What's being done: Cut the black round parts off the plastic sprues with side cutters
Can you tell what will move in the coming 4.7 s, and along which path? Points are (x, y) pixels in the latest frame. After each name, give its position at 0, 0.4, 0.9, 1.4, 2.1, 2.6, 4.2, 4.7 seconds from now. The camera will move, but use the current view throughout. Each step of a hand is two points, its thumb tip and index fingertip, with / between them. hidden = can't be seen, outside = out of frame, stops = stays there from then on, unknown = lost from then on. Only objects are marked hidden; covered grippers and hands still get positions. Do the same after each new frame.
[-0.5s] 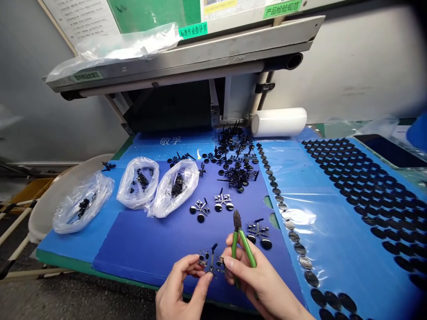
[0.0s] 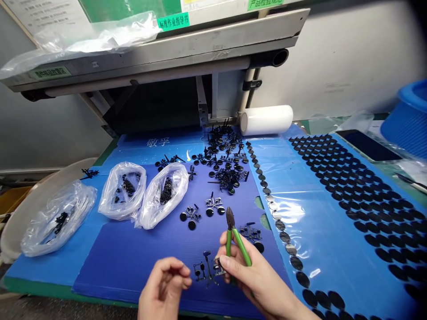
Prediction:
green-handled side cutters: (234, 235) (229, 242) (222, 248) (215, 260) (209, 254) (223, 308) hidden hidden
black sprue with small parts: (209, 269) (210, 288) (208, 305) (194, 291) (188, 287) (180, 276) hidden hidden
right hand: (223, 255)/(222, 244) (217, 265)/(218, 252) (210, 273)/(211, 257) (204, 297)/(205, 275) (199, 281)/(200, 266) outside/(207, 295) unknown

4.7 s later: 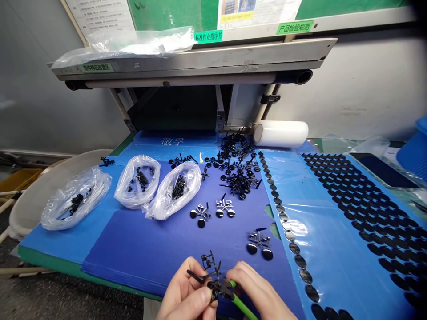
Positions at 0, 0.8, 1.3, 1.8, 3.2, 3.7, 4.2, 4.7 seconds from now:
green-handled side cutters: hidden (234, 257) (256, 251) (255, 255) (247, 255) (249, 244) (248, 237) (250, 274)
black sprue with small parts: hidden (213, 273) (233, 264) (232, 269) hidden hidden hidden hidden
black sprue with round parts: (201, 213) (201, 213) (201, 213) (201, 213) (201, 213) (211, 227) (220, 255) (221, 266)
small black plastic clip: hidden (207, 289) (217, 287) (182, 246) stops

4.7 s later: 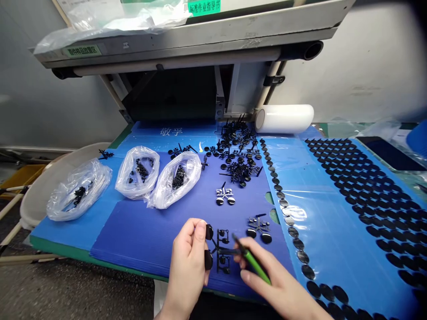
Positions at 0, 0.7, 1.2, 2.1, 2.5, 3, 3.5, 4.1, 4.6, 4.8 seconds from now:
green-handled side cutters: (248, 256) (240, 277) (236, 271) (242, 222) (236, 249) (216, 258) (212, 255) (209, 253) (205, 247) (200, 242)
black sprue with round parts: (220, 250) (225, 257) (223, 246) (218, 232) (208, 228) (202, 227) (196, 228) (196, 228) (192, 227) (159, 216)
black round plastic part: hidden hidden (202, 258) (200, 271) (188, 271) (179, 277) (169, 275) (168, 270) (165, 262) (169, 259)
black round plastic part: hidden hidden hidden (207, 242) (196, 240) (192, 245) (184, 245) (185, 243) (180, 239) (179, 237)
left hand: (204, 220)/(209, 238) (210, 227)/(214, 243) (200, 224)/(204, 241) (199, 235)/(205, 249) (190, 231)/(198, 250) (186, 237)/(196, 253) (179, 239)/(187, 253) (179, 238)/(186, 250) (176, 233)/(182, 245) (174, 232)/(182, 243)
right hand: (245, 271)/(233, 249) (252, 290)/(226, 272) (253, 287)/(233, 278) (225, 233)/(231, 227) (234, 263)/(225, 243) (224, 278)/(207, 255) (222, 275)/(204, 255) (221, 271)/(202, 255) (220, 260)/(204, 253) (220, 257)/(208, 254)

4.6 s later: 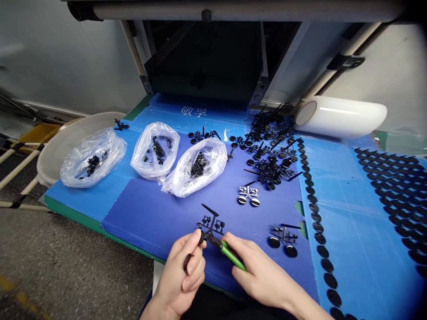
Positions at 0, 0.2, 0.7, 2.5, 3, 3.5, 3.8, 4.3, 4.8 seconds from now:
green-handled side cutters: (225, 249) (221, 243) (356, 296) (316, 218) (311, 223) (306, 230) (302, 234) (272, 267) (275, 287)
black sprue with round parts: (211, 223) (174, 204) stops
black sprue with round parts: (248, 194) (248, 194) (248, 194) (252, 196) (254, 212) (256, 234) (254, 242) (250, 247) (260, 260)
black round plastic part: (187, 263) (189, 257) hidden (255, 249) hidden hidden hidden hidden hidden
black round plastic part: (201, 236) (196, 232) hidden hidden hidden (241, 209) stops
black round plastic part: hidden hidden hidden hidden hidden (259, 255) (255, 257) (247, 263) (252, 272)
black round plastic part: hidden hidden hidden hidden hidden (254, 229) (252, 230) (245, 230) (252, 237)
left hand: (198, 230)/(205, 245) (194, 227)/(201, 240) (275, 239)/(266, 247) (266, 204)/(260, 202) unknown
right hand: (242, 268)/(224, 255) (243, 265)/(230, 259) (338, 309)/(327, 293) (301, 223)/(304, 215) unknown

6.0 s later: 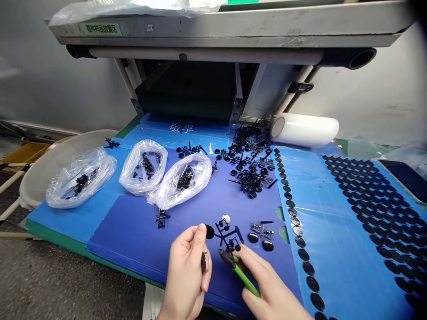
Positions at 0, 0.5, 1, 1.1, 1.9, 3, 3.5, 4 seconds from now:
green-handled side cutters: (237, 268) (228, 252) (223, 252) (221, 251) (198, 243) (276, 251) (261, 244) (258, 241)
black sprue with round parts: (227, 234) (221, 228) (217, 230) (215, 230) (180, 186) (180, 186) (205, 216) (236, 270)
black round plastic part: (204, 262) (194, 266) (191, 268) (190, 267) (172, 255) hidden (213, 246) (213, 246)
black round plastic part: (209, 232) (205, 235) (200, 238) (198, 238) (176, 230) (220, 228) stops
left hand: (204, 226)/(205, 253) (199, 230)/(196, 261) (194, 232)/(192, 262) (192, 231)/(190, 261) (172, 229)/(172, 251) (223, 234)/(225, 243) (204, 219)/(202, 217) (246, 289)/(229, 271)
right hand: (253, 289)/(231, 269) (242, 276)/(225, 247) (237, 274)/(220, 250) (234, 272)/(216, 246) (216, 262)/(208, 254) (287, 275)/(275, 262) (247, 257)/(247, 247) (241, 250)/(243, 246)

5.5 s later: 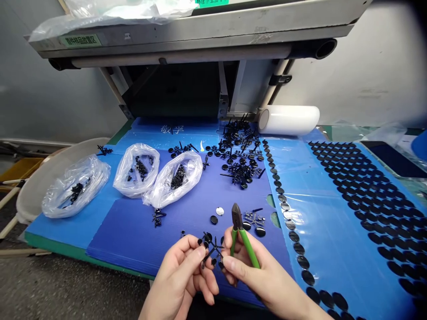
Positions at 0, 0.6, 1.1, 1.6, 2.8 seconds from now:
green-handled side cutters: (240, 233) (236, 229) (237, 231) (234, 247) (237, 266)
black sprue with round parts: (213, 250) (207, 252) (208, 251) (205, 253) (217, 267)
left hand: (206, 244)/(204, 256) (207, 263)/(205, 248) (204, 259)/(203, 255) (196, 239)/(196, 258) (208, 251)/(207, 265)
right hand: (224, 256)/(226, 250) (221, 253)/(223, 248) (222, 253)/(224, 249) (227, 263)/(223, 253) (253, 280)/(232, 270)

